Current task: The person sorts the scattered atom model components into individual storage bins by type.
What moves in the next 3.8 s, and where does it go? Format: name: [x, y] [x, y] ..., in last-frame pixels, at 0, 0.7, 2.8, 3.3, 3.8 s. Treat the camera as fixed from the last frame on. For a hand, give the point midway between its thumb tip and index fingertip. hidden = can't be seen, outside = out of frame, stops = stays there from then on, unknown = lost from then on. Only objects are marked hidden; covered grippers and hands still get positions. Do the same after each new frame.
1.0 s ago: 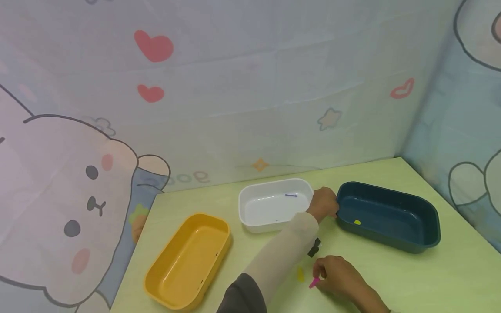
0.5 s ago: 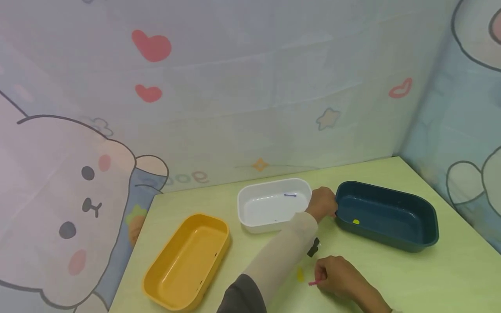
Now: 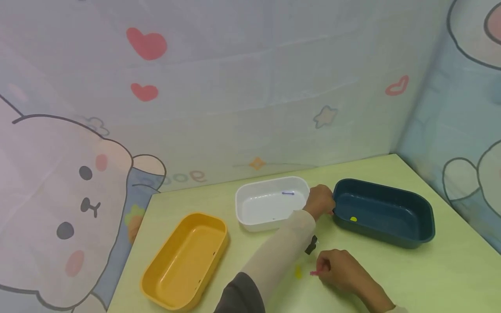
pink plastic model piece: [315, 273] [326, 253] hidden hidden hidden
right hand: [314, 266] [324, 248] [367, 215] [358, 219] [344, 229]

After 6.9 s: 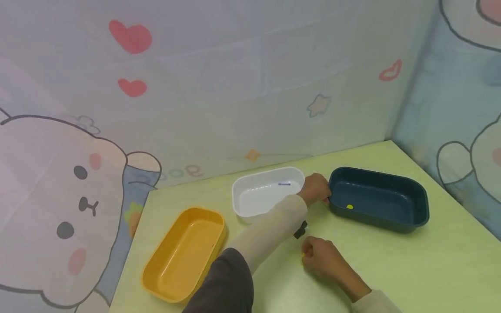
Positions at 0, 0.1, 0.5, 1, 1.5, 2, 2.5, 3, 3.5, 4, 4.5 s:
yellow plastic model piece: [303, 257] [306, 255] [321, 240] [340, 218] [355, 209] [363, 207] hidden hidden hidden hidden hidden
right hand: [301, 250] [303, 248] [317, 234] [333, 212] [349, 203] [357, 200] [360, 198] [355, 204] [338, 217] [321, 231] [310, 237]

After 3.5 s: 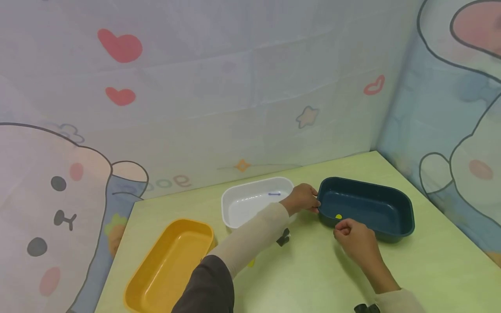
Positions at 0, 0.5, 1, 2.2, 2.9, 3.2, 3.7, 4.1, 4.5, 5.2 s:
yellow plastic model piece: [252, 263] [252, 263] [252, 263] [252, 263] [252, 263] [255, 267] [259, 272] [263, 275] [268, 272] [290, 258]
right hand: [328, 226] [311, 240] [301, 247] [268, 264] [256, 264] [256, 262] [261, 266] [263, 267] [270, 267] [290, 252]

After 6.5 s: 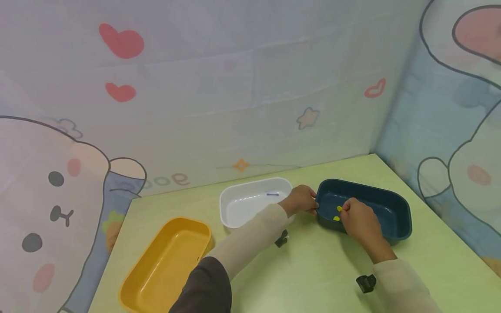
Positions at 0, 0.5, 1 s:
yellow plastic model piece: [340, 209] [354, 208] [354, 222]
right hand: [336, 210] [351, 208] unknown

